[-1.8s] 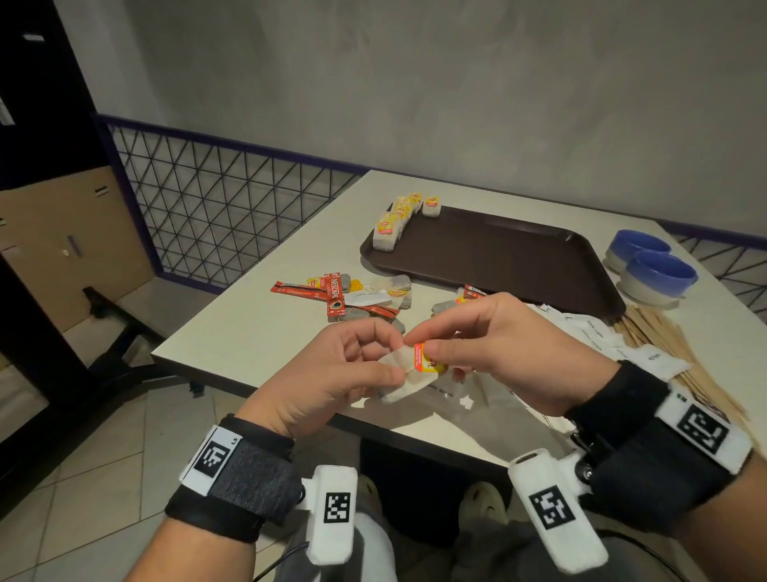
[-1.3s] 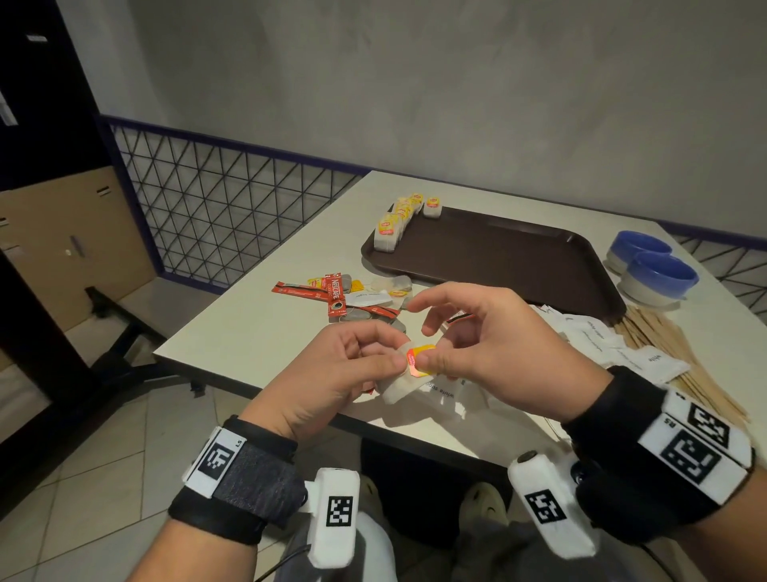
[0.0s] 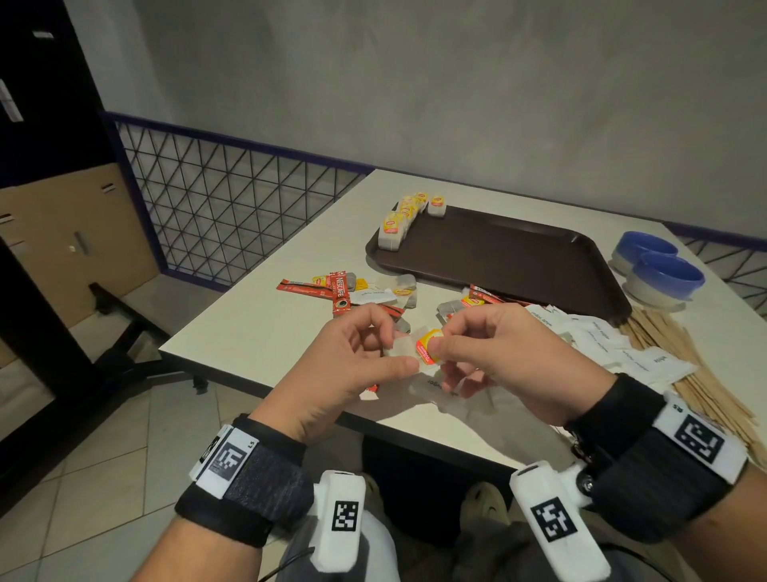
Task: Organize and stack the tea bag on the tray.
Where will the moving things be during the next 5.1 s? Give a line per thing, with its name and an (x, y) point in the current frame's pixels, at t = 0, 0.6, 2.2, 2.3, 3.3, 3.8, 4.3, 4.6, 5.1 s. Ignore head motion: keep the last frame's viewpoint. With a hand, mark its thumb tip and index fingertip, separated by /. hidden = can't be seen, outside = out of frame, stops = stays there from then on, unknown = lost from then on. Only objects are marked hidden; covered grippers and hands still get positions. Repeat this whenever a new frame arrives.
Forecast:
white tea bag with yellow tag: (416, 352) (423, 344) hidden hidden (431, 205) stops
white tea bag with yellow tag: (397, 282) (397, 282) (397, 282) (397, 282) (397, 282) (397, 282) (390, 293) (407, 266) (444, 330)
white tea bag with yellow tag: (403, 296) (403, 296) (403, 296) (403, 296) (403, 296) (399, 297) (395, 298) (406, 277) (433, 339)
left hand: (417, 365)/(392, 345) (412, 353)/(415, 352) unknown

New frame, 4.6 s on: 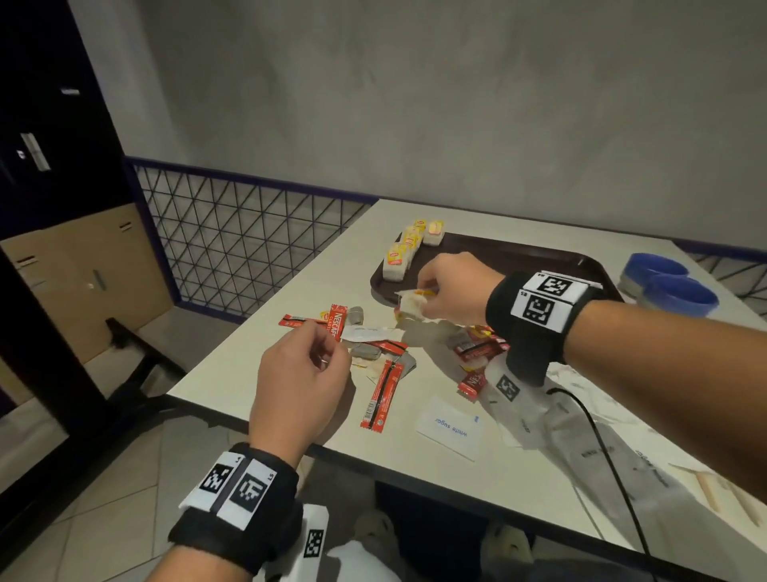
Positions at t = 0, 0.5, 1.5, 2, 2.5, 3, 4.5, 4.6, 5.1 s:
white tea bag with yellow tag: (411, 300) (449, 368) (512, 380) (499, 403) (491, 403) (494, 399) (447, 373) (450, 378) (472, 426)
white tea bag with yellow tag: (410, 312) (437, 378) (444, 397) (450, 406) (457, 412) (444, 397) hidden hidden hidden
left hand: (341, 344)/(341, 356) (445, 342)/(470, 370) (450, 383)/(445, 357) (458, 368)/(475, 387) (471, 374)/(488, 399) (451, 363)/(463, 381) (447, 373)/(453, 381) (453, 371)/(453, 390) (477, 401)/(467, 422)
right hand: (419, 303)/(423, 304) (451, 379)/(448, 368) (518, 384)/(499, 389) (504, 414)/(490, 396) (500, 404)/(490, 412) (505, 404)/(492, 399) (490, 421)/(491, 425) (489, 423)/(486, 424) (492, 409)/(491, 389)

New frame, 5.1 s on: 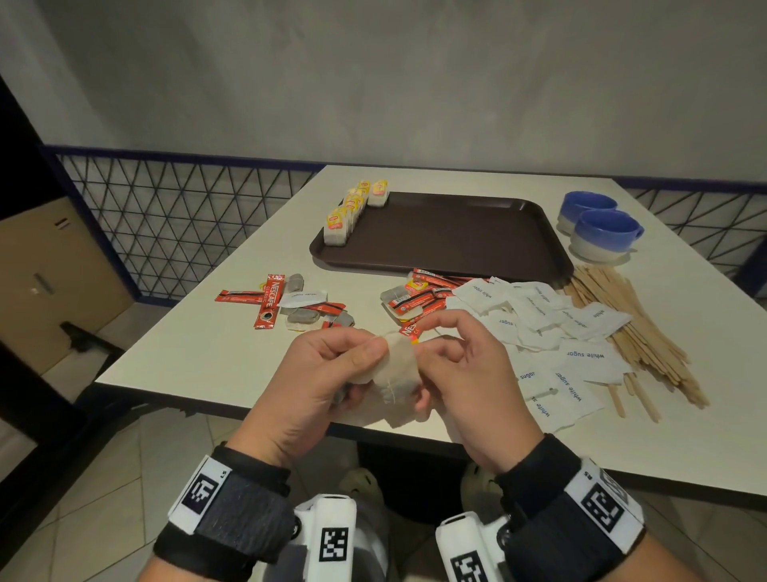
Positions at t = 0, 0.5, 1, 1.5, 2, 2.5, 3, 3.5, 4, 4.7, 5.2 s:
white tea bag with yellow tag: (397, 370) (397, 373) (418, 338) (414, 356) (375, 313) (367, 309) (415, 367) (420, 377) (391, 373) (422, 364) (424, 365)
white tea bag with yellow tag: hidden hidden hidden hidden hidden hidden hidden hidden hidden (358, 359) (372, 375)
left hand: (392, 344)/(383, 365) (390, 331)/(394, 362) (397, 324)/(416, 356) (399, 344)/(409, 373) (361, 311)/(377, 327) (351, 309)/(370, 331) (413, 357)/(401, 387) (417, 365)/(405, 395) (387, 330)/(398, 363) (375, 325)/(372, 353) (404, 375)/(412, 368)
right hand: (418, 352)/(414, 333) (407, 360)/(402, 355) (427, 343)/(421, 328) (446, 331)/(444, 318) (421, 365)/(414, 350) (413, 364)/(406, 345) (439, 343)/(413, 318) (424, 361)/(412, 314) (410, 370)/(412, 337) (424, 355)/(429, 322) (421, 361)/(423, 323)

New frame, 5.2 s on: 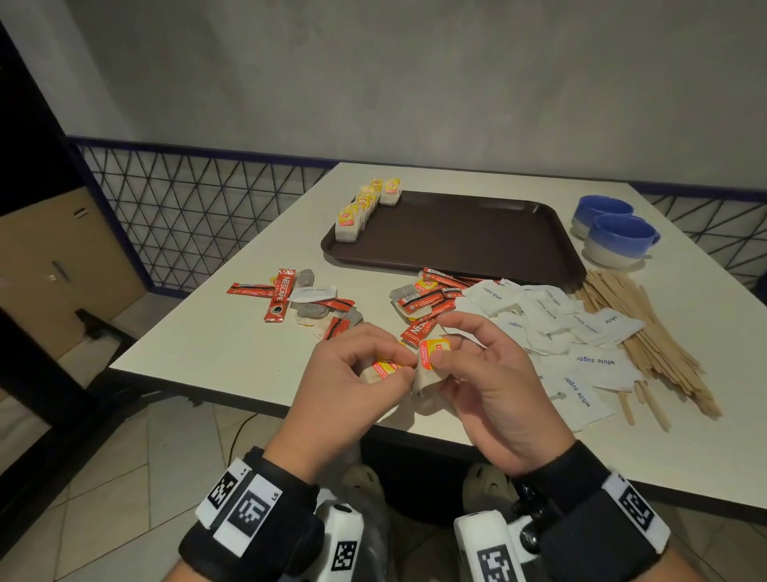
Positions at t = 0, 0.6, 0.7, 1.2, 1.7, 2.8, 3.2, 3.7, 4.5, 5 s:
white tea bag with yellow tag: (431, 364) (428, 369) (430, 369) (430, 373) (421, 389) (404, 373) (399, 371) (408, 364) (415, 363) (406, 367)
white tea bag with yellow tag: (380, 372) (372, 368) (374, 370) (374, 370) (375, 370) (388, 351) (384, 351) (388, 341) (381, 337) (388, 356)
left hand: (412, 373)/(420, 366) (409, 368)/(415, 374) (411, 370)/(416, 377) (402, 339)/(411, 351) (416, 371)/(414, 387) (407, 362)/(417, 321) (405, 362)/(419, 324) (399, 363)/(405, 318) (369, 317)/(385, 320) (391, 336)/(408, 337)
right hand: (429, 360)/(432, 322) (426, 368)/(430, 321) (425, 369)/(430, 323) (427, 372)/(429, 322) (413, 385)/(416, 336) (415, 357)/(409, 346) (404, 357)/(414, 339) (420, 356)/(421, 333) (431, 357)/(426, 324) (419, 359)/(417, 329)

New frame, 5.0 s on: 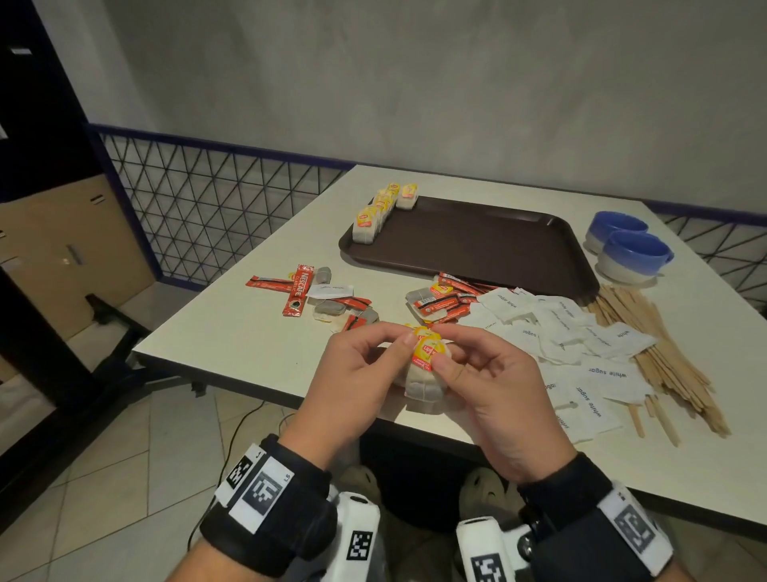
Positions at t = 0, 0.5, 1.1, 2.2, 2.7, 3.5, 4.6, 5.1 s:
white tea bag with yellow tag: (424, 367) (437, 369) (436, 372) (434, 377) (451, 385) (436, 374) (411, 338) (419, 197)
white tea bag with yellow tag: (407, 355) (401, 332) (400, 342) (415, 364) (404, 351) (417, 379) (403, 347) (418, 201)
left hand: (411, 335)/(428, 338) (388, 328)/(406, 321) (399, 335)/(393, 305) (409, 340)/(425, 331) (391, 325)/(404, 316) (414, 342)/(424, 335) (402, 320)/(405, 309) (312, 300)/(318, 309)
right hand: (438, 360)/(436, 330) (448, 355)/(451, 356) (444, 355)/(441, 350) (443, 355)/(439, 350) (459, 361)/(458, 355) (441, 352)/(442, 339) (409, 332)/(409, 343) (428, 197)/(428, 190)

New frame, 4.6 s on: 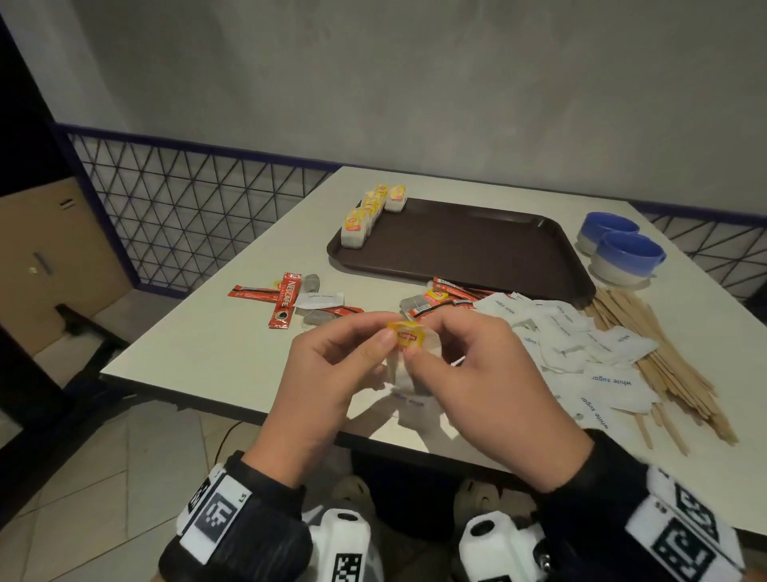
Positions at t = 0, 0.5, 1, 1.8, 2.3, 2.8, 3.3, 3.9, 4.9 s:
white tea bag with yellow tag: (413, 358) (410, 199) hidden hidden (365, 196) (365, 196) (365, 196) (365, 196) hidden
white tea bag with yellow tag: (401, 364) (409, 204) hidden hidden hidden hidden hidden hidden hidden
white tea bag with yellow tag: (310, 283) (310, 283) (310, 283) (310, 283) (310, 283) (321, 268) (311, 312) (315, 313) (387, 206)
left hand: (400, 335)/(402, 322) (301, 312)/(307, 323) unknown
right hand: (407, 347)/(408, 359) (420, 200)/(419, 192) unknown

